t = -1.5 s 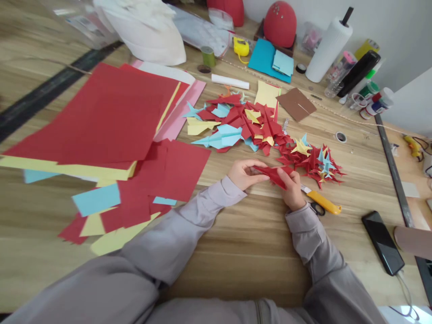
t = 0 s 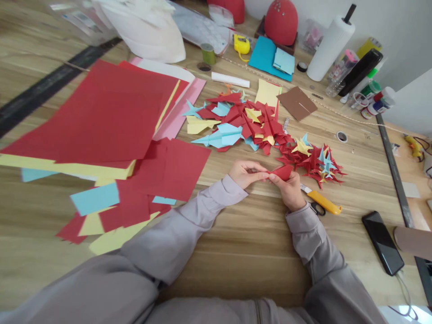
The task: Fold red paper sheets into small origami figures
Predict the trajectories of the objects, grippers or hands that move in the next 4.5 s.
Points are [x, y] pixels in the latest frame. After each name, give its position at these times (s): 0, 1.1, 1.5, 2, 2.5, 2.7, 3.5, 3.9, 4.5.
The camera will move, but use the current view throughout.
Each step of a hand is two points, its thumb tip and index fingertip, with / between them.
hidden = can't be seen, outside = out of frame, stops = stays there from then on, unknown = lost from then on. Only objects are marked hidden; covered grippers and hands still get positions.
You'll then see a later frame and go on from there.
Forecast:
left hand: [273, 177]/[268, 175] [268, 174]/[263, 167] [267, 170]/[263, 165] [268, 169]/[264, 165] [261, 161]/[266, 157] [271, 176]/[267, 168] [271, 172]/[265, 174] [270, 172]/[267, 170] [270, 177]/[266, 178]

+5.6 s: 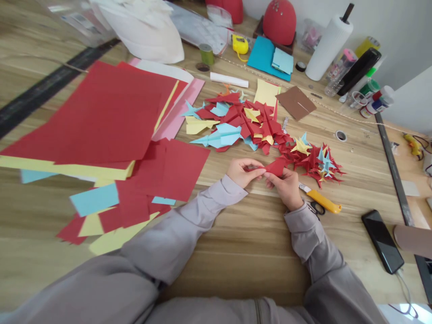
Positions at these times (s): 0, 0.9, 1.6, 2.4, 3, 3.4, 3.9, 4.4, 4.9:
right hand: [265, 173]/[267, 176] [270, 168]/[274, 178] [268, 172]/[269, 176] [275, 166]/[270, 178] [278, 166]/[277, 177] [270, 171]/[269, 176] [268, 172]/[269, 176] [276, 166]/[272, 173] [275, 166]/[271, 175]

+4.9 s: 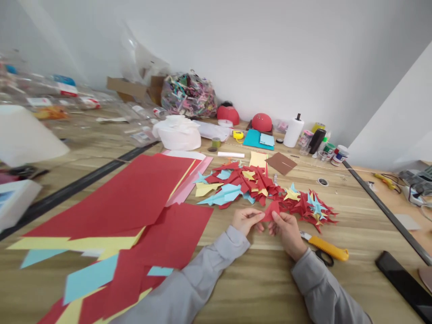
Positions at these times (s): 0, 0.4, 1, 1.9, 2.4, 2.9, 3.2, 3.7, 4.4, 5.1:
small folded red paper: [271, 212] [271, 213] [274, 213] [278, 217] [274, 224] [273, 222] [273, 216] [273, 214] [272, 214] [273, 210]
left hand: [268, 215]/[265, 216] [266, 215]/[263, 218] [271, 222]/[267, 218] [273, 226]/[269, 219] [272, 228]/[268, 222] [270, 220]/[267, 218] [269, 218]/[267, 212] stops
right hand: [273, 213]/[271, 225] [270, 217]/[270, 225] [268, 219]/[269, 223] [269, 219]/[271, 225] [278, 211]/[277, 224] [274, 213]/[271, 220] [274, 214]/[272, 218] [275, 215]/[281, 198] [273, 217]/[274, 203] [274, 217]/[273, 214]

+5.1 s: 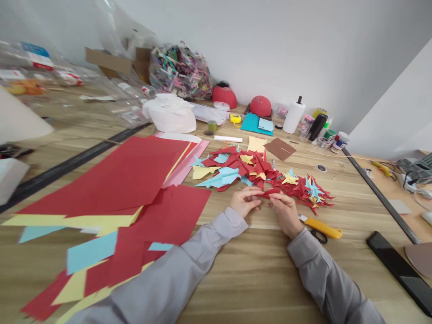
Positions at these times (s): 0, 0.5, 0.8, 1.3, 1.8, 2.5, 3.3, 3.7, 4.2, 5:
small folded red paper: [270, 193] [271, 195] [272, 197] [275, 196] [276, 200] [276, 200] [274, 202] [274, 199] [275, 199] [275, 203]

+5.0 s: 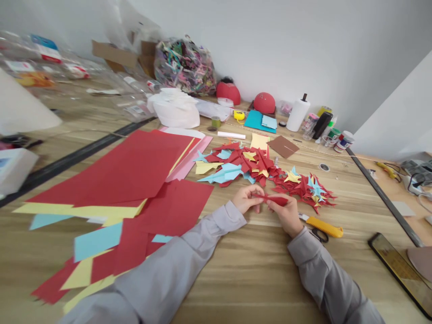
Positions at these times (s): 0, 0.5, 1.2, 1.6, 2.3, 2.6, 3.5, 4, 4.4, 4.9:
left hand: [268, 200]/[263, 196] [265, 199]/[262, 195] [265, 199]/[263, 196] [266, 197]/[262, 193] [263, 195]/[262, 194] [263, 194]/[264, 192] [262, 194]/[264, 191] [260, 194]/[262, 192] [260, 191]/[263, 190] [264, 192]/[259, 191]

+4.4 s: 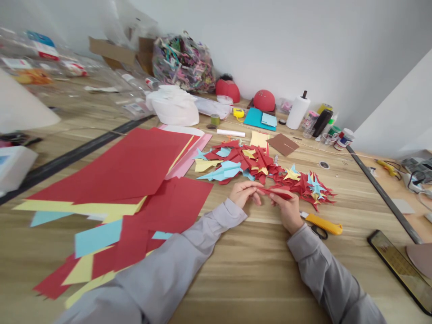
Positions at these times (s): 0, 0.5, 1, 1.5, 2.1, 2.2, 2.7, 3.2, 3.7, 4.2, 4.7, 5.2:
small folded red paper: [277, 193] [277, 194] [277, 194] [277, 193] [276, 195] [276, 195] [274, 197] [275, 192] [268, 205] [266, 210] stops
left hand: [259, 188]/[262, 187] [263, 189]/[258, 188] [262, 191]/[263, 185] [266, 194]/[264, 193] [267, 193]/[263, 194] [268, 194]/[263, 193] [267, 194]/[260, 187] [267, 195]/[260, 188] [266, 193]/[258, 187] [270, 196]/[262, 195] stops
right hand: [271, 194]/[270, 190] [271, 195]/[270, 191] [270, 195]/[271, 191] [269, 195]/[268, 190] [267, 199]/[266, 196] [267, 199]/[266, 196] [269, 201]/[267, 191] [268, 195]/[281, 177] [264, 199]/[265, 194] [262, 202]/[263, 203] stops

